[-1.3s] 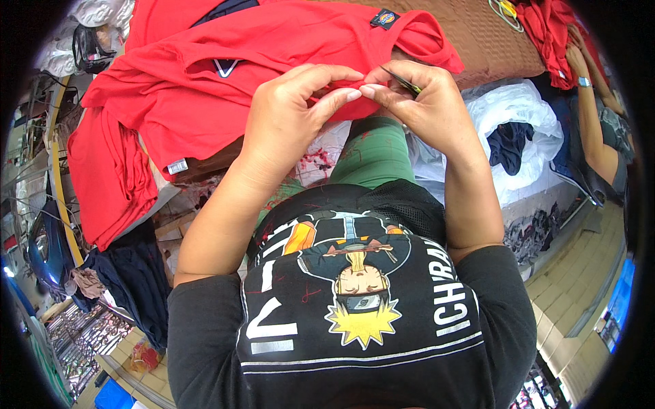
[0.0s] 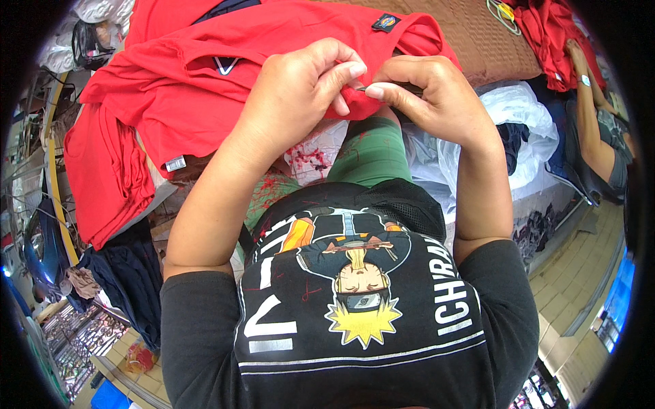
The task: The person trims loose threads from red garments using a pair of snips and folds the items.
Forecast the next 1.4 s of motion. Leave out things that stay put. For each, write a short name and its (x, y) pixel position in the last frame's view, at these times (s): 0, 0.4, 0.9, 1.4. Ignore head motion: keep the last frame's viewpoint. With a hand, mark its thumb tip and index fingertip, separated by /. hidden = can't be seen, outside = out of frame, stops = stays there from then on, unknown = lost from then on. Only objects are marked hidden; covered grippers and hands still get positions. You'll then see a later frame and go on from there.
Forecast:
red garment with logo patches: (244, 84) (248, 76) (201, 72) (199, 76)
thread snips with dark blades: (397, 88) (472, 65) (373, 70) (425, 8)
left hand: (358, 74)/(355, 74) (296, 138)/(279, 121) (281, 59)/(291, 16) (269, 36)/(291, 58)
right hand: (373, 92)/(379, 85) (438, 60)/(438, 54) (342, 87)/(342, 27) outside/(389, 12)

